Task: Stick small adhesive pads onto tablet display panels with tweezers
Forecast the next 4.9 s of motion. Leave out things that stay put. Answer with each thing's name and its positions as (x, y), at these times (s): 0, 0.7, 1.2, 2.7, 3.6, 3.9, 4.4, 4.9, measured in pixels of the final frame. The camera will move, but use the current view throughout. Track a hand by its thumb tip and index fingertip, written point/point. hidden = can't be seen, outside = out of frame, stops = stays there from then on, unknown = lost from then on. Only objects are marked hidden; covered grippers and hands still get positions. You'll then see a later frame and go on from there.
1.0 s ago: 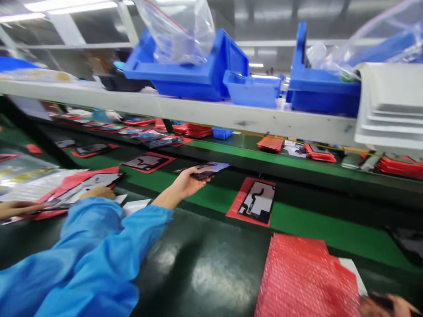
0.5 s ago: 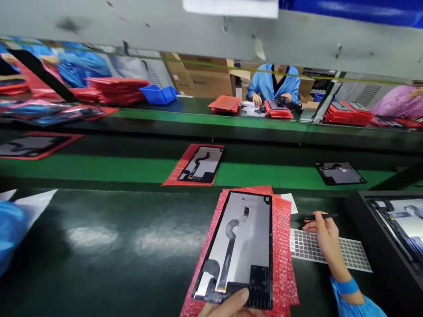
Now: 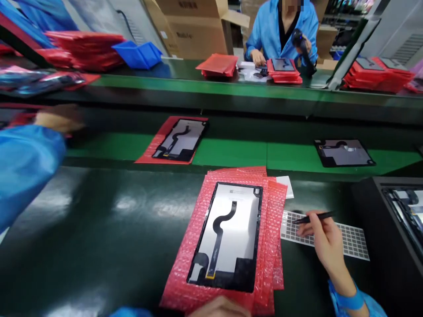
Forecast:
black tweezers: (315, 217) (304, 228) (307, 214) (275, 204) (308, 181) (307, 181) (307, 180) (271, 188)
right hand: (310, 213)/(306, 213) (296, 228)/(295, 229) (303, 210)/(299, 216) (271, 201)/(269, 208) (302, 179)/(301, 184) (300, 180)/(300, 185) (302, 177)/(302, 183) (264, 184)/(269, 190)

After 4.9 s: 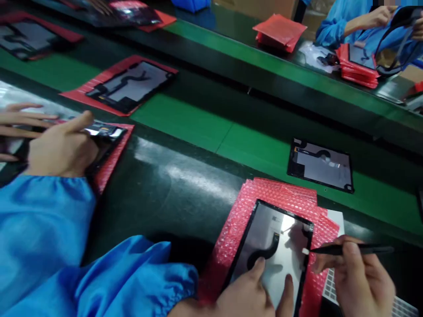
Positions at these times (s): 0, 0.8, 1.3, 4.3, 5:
black tweezers: (350, 250) (289, 236) (285, 232) (333, 218) (359, 219)
blank white backing sheet: (336, 221) (336, 221) (336, 221) (336, 221) (354, 225)
left hand: outside/(289, 298) (273, 311)/(278, 285) (266, 295)/(256, 290) unknown
right hand: (344, 242)/(336, 242) (276, 227)/(276, 236) (271, 226)/(272, 233) (322, 221)/(328, 224) (353, 212)/(354, 210)

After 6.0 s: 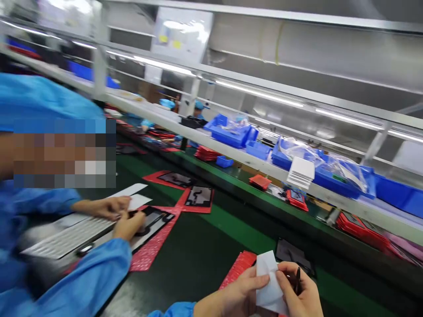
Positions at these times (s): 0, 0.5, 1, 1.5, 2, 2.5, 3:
black tweezers: (297, 280) (301, 232) (303, 198) (305, 173) (307, 166) (309, 172) (305, 164)
tablet display panel with flex cable: (255, 299) (254, 278) stops
blank white backing sheet: (270, 282) (259, 204) (190, 261) (199, 248) (204, 262) stops
left hand: (266, 278)/(279, 272) (258, 213)/(273, 196) (182, 307)/(200, 265) (199, 275)/(205, 257) (202, 276)/(206, 251) (272, 209)/(275, 187) (302, 171)/(298, 156)
right hand: (279, 269)/(277, 272) (304, 232)/(306, 223) (338, 226)/(338, 224) (306, 174)/(302, 167) (303, 165)/(312, 165) (304, 173)/(302, 167) (307, 167)/(306, 164)

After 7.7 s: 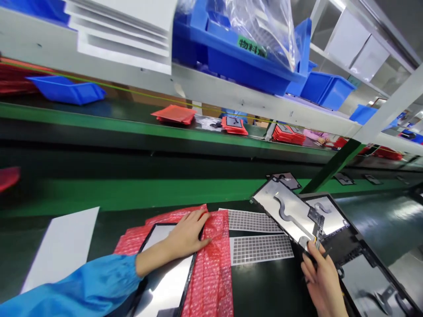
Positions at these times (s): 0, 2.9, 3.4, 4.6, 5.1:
black tweezers: hidden (287, 241) (256, 210) (256, 233) (270, 241)
tablet display panel with flex cable: (289, 212) (316, 215) stops
grid sheet of adhesive pads: (261, 249) (261, 249) (261, 249) (259, 238) (261, 240)
grid sheet of adhesive pads: (251, 221) (251, 221) (253, 220) (259, 226) (261, 234)
left hand: (207, 238)/(211, 217) (226, 274)/(230, 245) (218, 272)/(213, 258) (232, 253)/(237, 229) (228, 248)/(240, 234)
right hand: (308, 237)/(315, 250) (277, 228)/(273, 237) (250, 207)/(250, 212) (247, 239)/(249, 229) (257, 246)/(262, 234)

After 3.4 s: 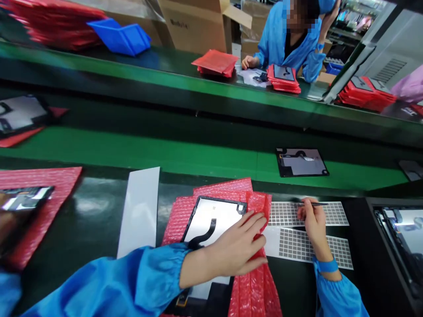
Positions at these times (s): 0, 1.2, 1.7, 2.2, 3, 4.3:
black tweezers: (312, 203) (307, 227) (322, 241) hidden hidden hidden
grid sheet of adhesive pads: (311, 247) (310, 234) (312, 236) (297, 221) stops
grid sheet of adhesive pads: (307, 214) (310, 220) (312, 229) hidden hidden (309, 243)
left hand: (268, 263)/(261, 242) (277, 238)/(283, 214) (274, 232)/(287, 221) (284, 209)/(293, 194) unknown
right hand: (306, 199)/(302, 201) (294, 229)/(298, 219) (305, 240)/(312, 228) unknown

